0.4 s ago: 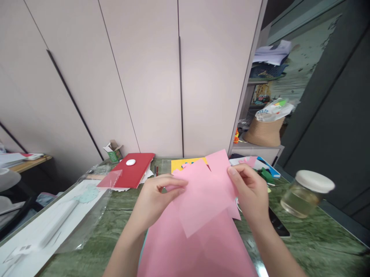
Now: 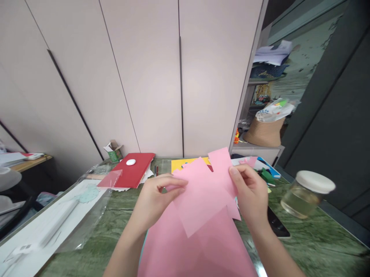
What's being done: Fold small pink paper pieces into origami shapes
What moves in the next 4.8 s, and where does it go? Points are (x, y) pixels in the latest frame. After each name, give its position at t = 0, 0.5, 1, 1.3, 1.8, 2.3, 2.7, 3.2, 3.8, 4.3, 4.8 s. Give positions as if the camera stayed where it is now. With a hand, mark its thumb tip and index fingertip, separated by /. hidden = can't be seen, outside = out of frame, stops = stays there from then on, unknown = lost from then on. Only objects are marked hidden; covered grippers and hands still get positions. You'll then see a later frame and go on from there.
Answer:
pink origami paper sheet: (199, 194) (200, 190) (202, 188) (202, 186) (198, 181) (197, 181) (197, 181) (197, 181) (195, 179) (203, 199) (205, 192)
small pink paper strip: (223, 169) (225, 168) (227, 168) (232, 167) (230, 167) (232, 167) (232, 168) (232, 167) (230, 161) hidden hidden
left hand: (183, 187)/(187, 185) (183, 186)/(186, 176) (184, 181)/(185, 176) (187, 184)/(188, 175) (195, 190)/(193, 169) (194, 191)/(193, 169) (194, 190)/(191, 168) (194, 190)/(192, 168) (191, 189)/(188, 167) (197, 209)/(203, 182) unknown
right hand: (232, 169)/(232, 178) (232, 167)/(232, 175) (236, 169)/(234, 173) (240, 168)/(237, 171) (239, 169)/(237, 171) (240, 168)/(239, 172) (241, 168)/(238, 172) (241, 167)/(239, 171) (237, 164)/(239, 160) (226, 208)/(217, 204) (213, 189)/(223, 198)

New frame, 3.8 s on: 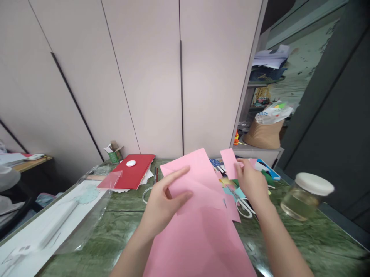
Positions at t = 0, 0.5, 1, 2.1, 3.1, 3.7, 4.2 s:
pink origami paper sheet: (194, 181) (201, 200) (203, 193) (204, 194) (207, 201) (205, 181) (206, 181)
left hand: (190, 190)/(187, 169) (196, 210)/(202, 184) unknown
right hand: (236, 166)/(238, 162) (224, 209)/(215, 206) (211, 191)/(222, 199) (206, 190)/(207, 185) (213, 188)/(213, 189) (203, 186)/(200, 182) (204, 183)/(202, 183)

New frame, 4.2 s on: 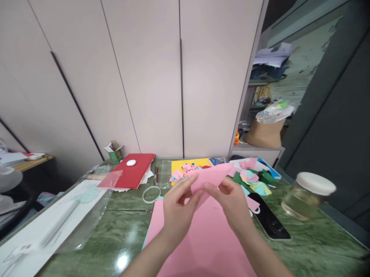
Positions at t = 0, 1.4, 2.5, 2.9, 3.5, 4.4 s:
pink origami paper sheet: (207, 180) (204, 181) (207, 183) (209, 183) (218, 183) (215, 180)
left hand: (199, 190)/(198, 176) (200, 191)/(196, 174) (200, 193)/(197, 176) (203, 194)/(199, 175) (209, 199)/(206, 174) (209, 199)/(205, 171)
right hand: (205, 183)/(203, 182) (208, 182)/(209, 188) (214, 180)/(215, 187) (222, 174)/(222, 180) (235, 167)/(236, 171) (245, 164)/(238, 169)

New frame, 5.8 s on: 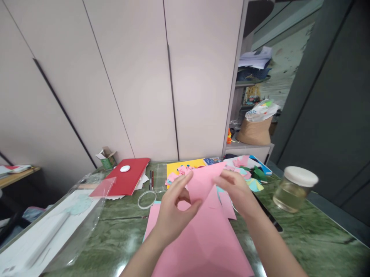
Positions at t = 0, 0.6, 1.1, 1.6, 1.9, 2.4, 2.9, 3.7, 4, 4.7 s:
pink origami paper sheet: (202, 182) (198, 180) (195, 181) (193, 180) (192, 185) (188, 184) (187, 185) (189, 198) (189, 198) (188, 183)
left hand: (197, 200)/(191, 171) (194, 199)/(188, 170) (188, 193)/(189, 176) (186, 193)/(185, 173) (182, 186)/(182, 178) (178, 182)/(173, 173) (177, 183)/(180, 187) (181, 201)/(192, 178) (180, 201)/(190, 177) (167, 175)/(176, 164)
right hand: (213, 175)/(213, 182) (201, 182)/(211, 192) (198, 186)/(205, 194) (196, 184)/(205, 194) (195, 189)/(201, 197) (190, 188)/(194, 195) (190, 187)/(200, 196) (192, 186)/(199, 194) (192, 187)/(200, 195) (210, 183)/(205, 184)

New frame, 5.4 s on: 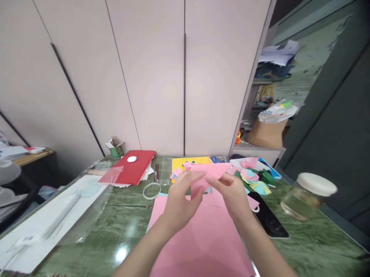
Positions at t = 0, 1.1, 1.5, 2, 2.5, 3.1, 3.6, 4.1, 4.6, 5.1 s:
pink origami paper sheet: (206, 175) (208, 177) (210, 178) (210, 178) (209, 176) (207, 178) (206, 177) (203, 176) (209, 183) (208, 178)
left hand: (201, 188)/(204, 170) (205, 191)/(208, 174) (206, 193)/(209, 176) (205, 194)/(208, 175) (206, 193)/(209, 175) (207, 191)/(207, 174) (207, 192)/(209, 177) (206, 190)/(205, 174) (210, 195)/(212, 179) (210, 192)/(207, 176)
right hand: (207, 177)/(214, 187) (211, 179)/(212, 186) (213, 178)/(220, 191) (213, 178)/(222, 192) (211, 179)/(214, 188) (210, 180)/(207, 183) (209, 181)/(208, 183) (208, 182)/(216, 193) (235, 169)/(236, 173) (219, 182)/(220, 185)

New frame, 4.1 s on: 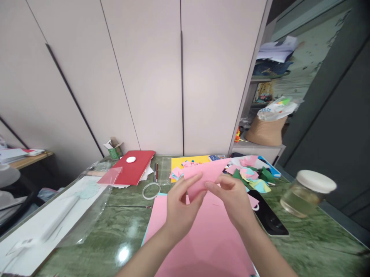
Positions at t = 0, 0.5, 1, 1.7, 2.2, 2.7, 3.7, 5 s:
pink origami paper sheet: (201, 176) (207, 183) (206, 177) (202, 181) (197, 177) (195, 177) (217, 161) (198, 173)
left hand: (204, 190)/(202, 174) (208, 194)/(209, 178) (208, 192)/(205, 175) (209, 190)/(193, 165) (206, 190)/(199, 173) (205, 186)/(196, 171) (204, 188)/(197, 176) (205, 186)/(198, 170)
right hand: (206, 182)/(214, 193) (232, 168)/(234, 172) (217, 182)/(218, 185) (217, 175)/(224, 184) (250, 167)/(251, 171) (204, 184)/(208, 192) (222, 169)/(224, 176) (206, 179)/(211, 188)

